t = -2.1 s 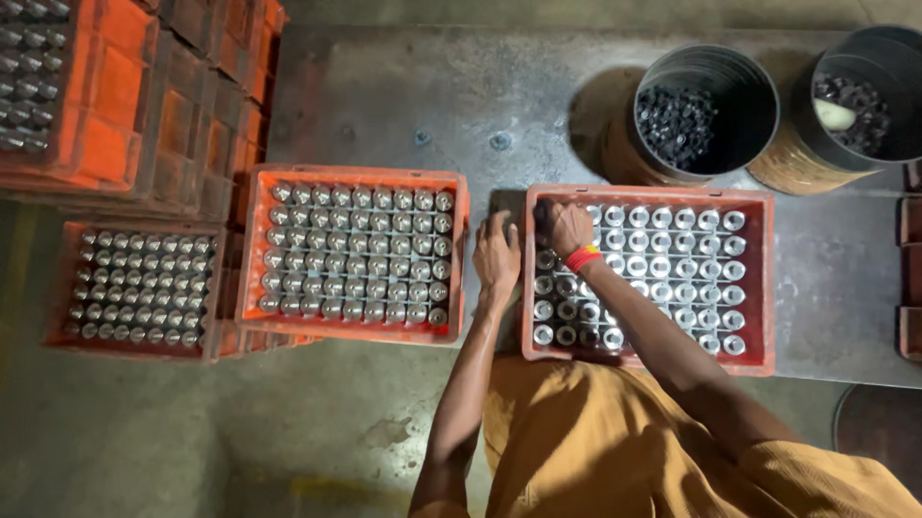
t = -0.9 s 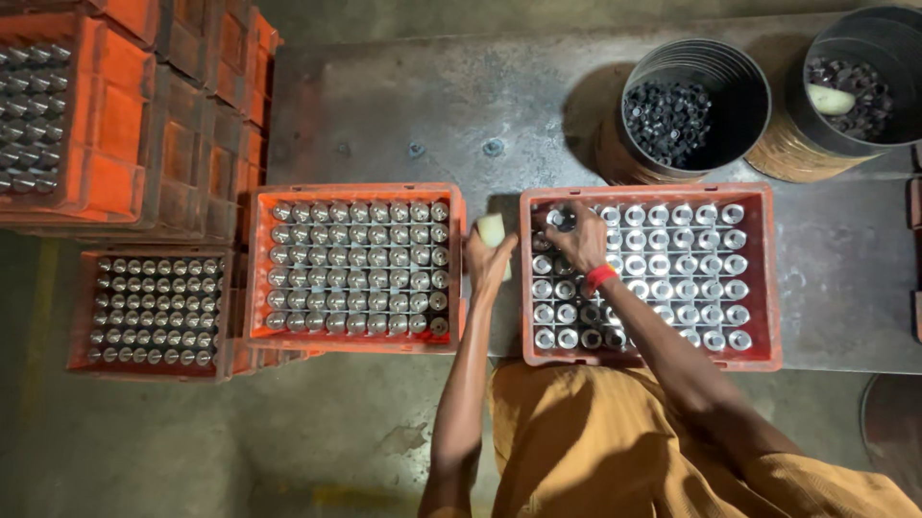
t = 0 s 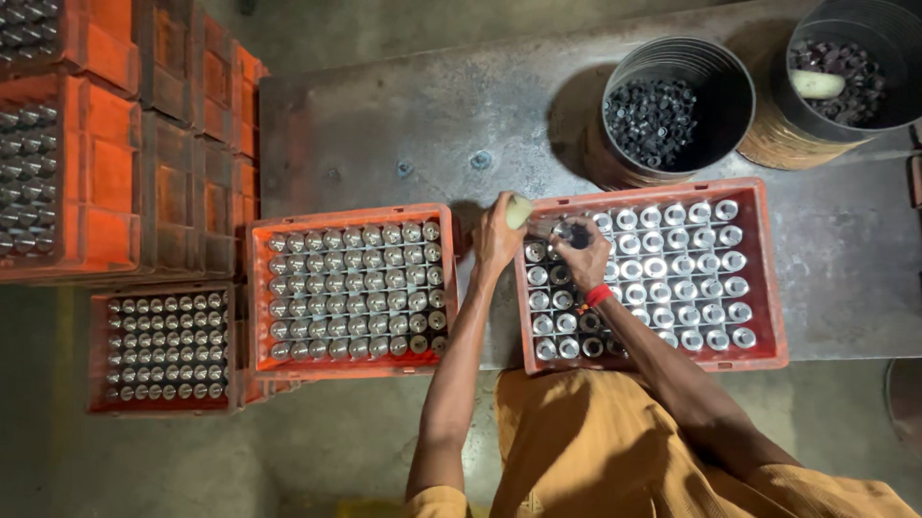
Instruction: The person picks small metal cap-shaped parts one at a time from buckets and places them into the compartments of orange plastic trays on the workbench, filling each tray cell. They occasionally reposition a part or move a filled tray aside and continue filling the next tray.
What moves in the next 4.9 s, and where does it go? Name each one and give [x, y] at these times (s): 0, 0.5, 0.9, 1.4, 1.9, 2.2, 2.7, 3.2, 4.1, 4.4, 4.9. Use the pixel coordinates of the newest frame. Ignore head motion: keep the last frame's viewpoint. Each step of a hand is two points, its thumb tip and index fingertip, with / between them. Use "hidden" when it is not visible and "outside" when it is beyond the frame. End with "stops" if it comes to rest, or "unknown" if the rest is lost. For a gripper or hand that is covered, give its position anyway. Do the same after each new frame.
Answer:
pale plastic rod: [516, 213] [530, 214] [475, 279] [496, 319] [500, 344] [497, 364] [526, 347] [571, 270] [553, 220] [549, 206] [544, 212]
shiny metal cylinder: [562, 230] [560, 229] [548, 229] [534, 229] stops
left hand: [525, 221]/[514, 195] [527, 218]/[527, 192] [496, 267]/[476, 255] [515, 303]/[498, 290] [512, 323]/[499, 315] [508, 342]/[495, 334] [506, 328]/[515, 320] [518, 318]/[503, 306] [529, 316]/[509, 302] stops
right hand: [549, 233]/[564, 218] [548, 230]/[564, 213] [532, 228]/[524, 218] [539, 269]/[534, 251] [544, 252]/[541, 242] [537, 255]/[536, 249] [542, 292]/[547, 256] [569, 278]/[578, 243] [548, 225]/[550, 197] [547, 207]/[549, 180] [535, 216]/[534, 186]

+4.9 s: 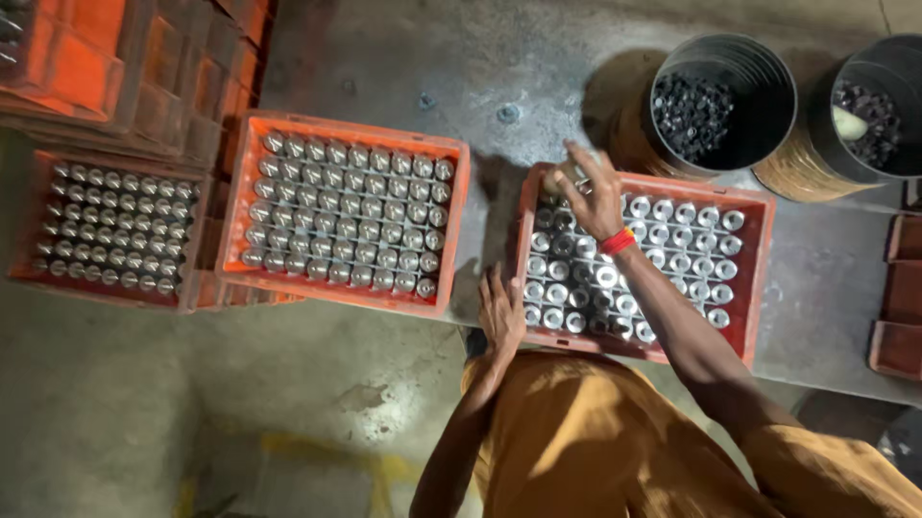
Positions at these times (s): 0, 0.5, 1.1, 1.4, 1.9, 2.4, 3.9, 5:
pale plastic rod: [565, 177] [566, 176] [606, 197] [608, 211] [586, 240] [594, 274] [588, 314] [698, 354]
right hand: [555, 179]/[563, 148] [573, 192]/[576, 162] [602, 209]/[616, 185] [609, 215]/[626, 189] [576, 252]/[584, 229] [586, 288]/[589, 266] [577, 326]/[584, 303] [709, 354]/[744, 334]

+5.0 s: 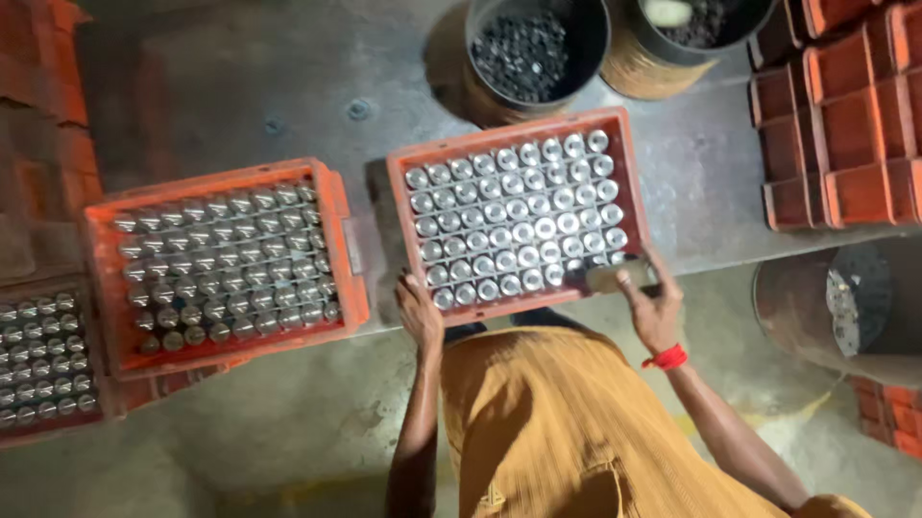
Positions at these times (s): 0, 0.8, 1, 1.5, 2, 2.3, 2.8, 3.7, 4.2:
pale plastic rod: [618, 276] [650, 231] [626, 234] [620, 151] [530, 77] [524, 71] stops
orange tray of metal cylinders: [519, 219] [519, 219] [519, 219] [519, 219] [519, 219] [519, 219] [521, 221] [573, 214] [580, 211]
left hand: [412, 278]/[405, 272] [392, 275]/[368, 277] [386, 275]/[364, 278] [383, 284]/[372, 281] [389, 280]/[382, 276] [409, 269]/[406, 264] [417, 234]/[412, 235] [461, 226]/[456, 232] [473, 194]/[457, 175]
right hand: [619, 275]/[643, 245] [638, 243]/[653, 221] [621, 247]/[626, 221] [619, 146]/[656, 102] [532, 91]/[499, 75] [521, 124]/[524, 89] [578, 130]/[600, 97] [657, 171]/[672, 182] [521, 187]/[526, 163]

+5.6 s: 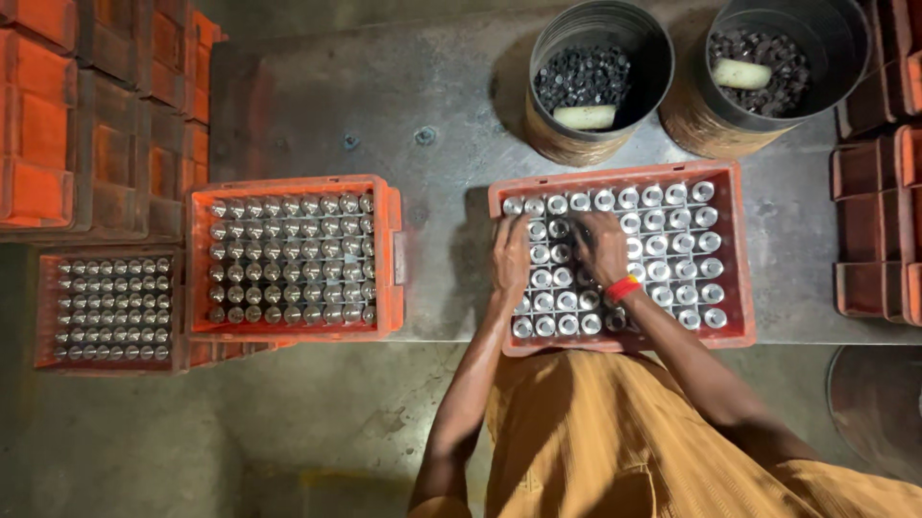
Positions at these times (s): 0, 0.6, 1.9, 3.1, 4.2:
left hand: [527, 226]/[530, 208] [564, 199]/[549, 188] [616, 196]/[594, 182] [651, 198]/[636, 171] [566, 241]/[565, 231]
right hand: [572, 224]/[570, 209] [598, 199]/[603, 184] [626, 195]/[632, 179] [670, 192]/[676, 176] [686, 193]/[705, 175]

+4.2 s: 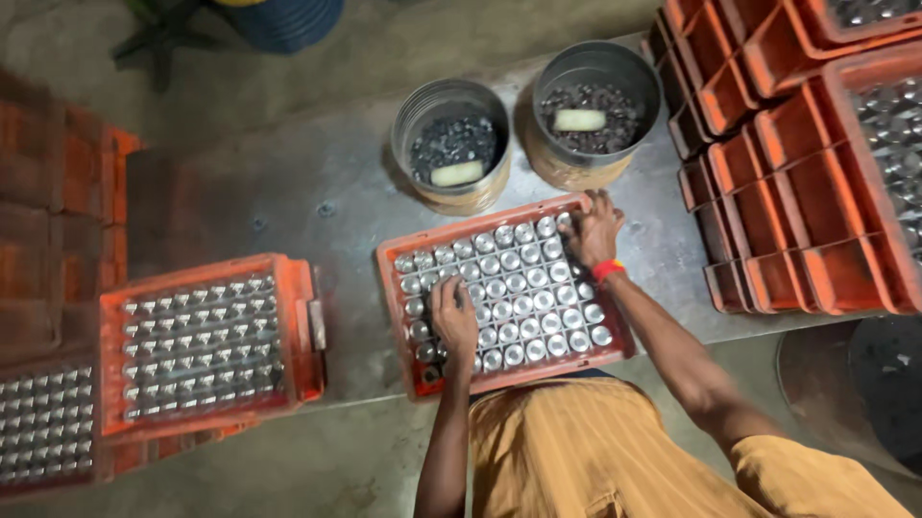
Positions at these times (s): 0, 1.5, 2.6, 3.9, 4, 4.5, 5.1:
left hand: [460, 286]/[458, 277] [424, 277]/[407, 268] [432, 299]/[414, 287] [433, 344]/[415, 321] [433, 343]/[415, 321] [427, 337]/[412, 324] [437, 362]/[434, 332]
right hand: [559, 226]/[571, 208] [434, 283]/[437, 273] [430, 306]/[438, 296] [450, 333]/[450, 320] [446, 336]/[447, 323] [460, 324]/[460, 313] [469, 350]/[449, 325]

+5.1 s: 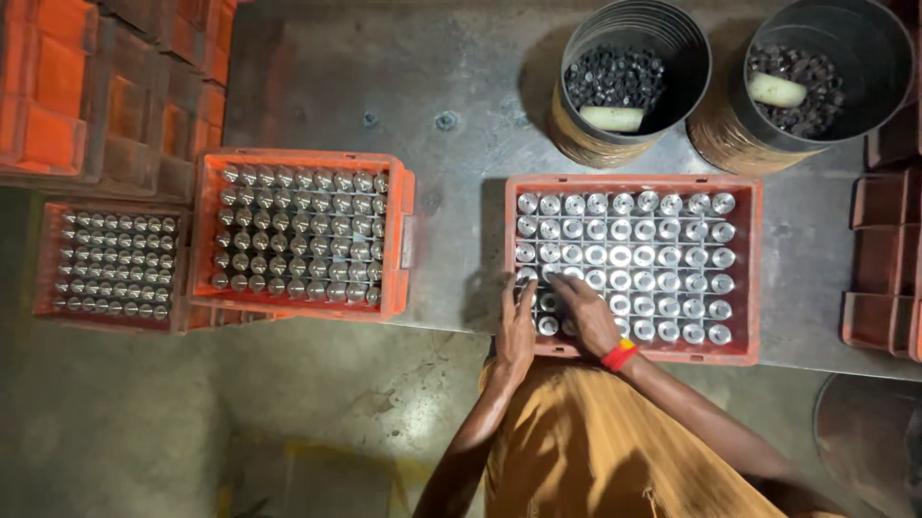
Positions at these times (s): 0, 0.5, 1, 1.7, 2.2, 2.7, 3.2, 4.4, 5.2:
shiny metal cylinder: hidden hidden [530, 308] [516, 308] [506, 308] hidden hidden hidden hidden
left hand: [526, 312]/[532, 281] [536, 303]/[520, 285] [536, 318]/[524, 295] [521, 323]/[524, 314] [515, 311]/[513, 296] [519, 328]/[518, 309] [547, 285]/[549, 274] [564, 256]/[563, 240] [571, 252]/[553, 237]
right hand: [565, 310]/[553, 279] [552, 311]/[555, 301] [559, 321]/[567, 298] [555, 342]/[547, 322] [547, 327]/[555, 308] [574, 303]/[567, 291] [599, 243]/[603, 228] [602, 267]/[601, 245] [577, 255]/[584, 240]

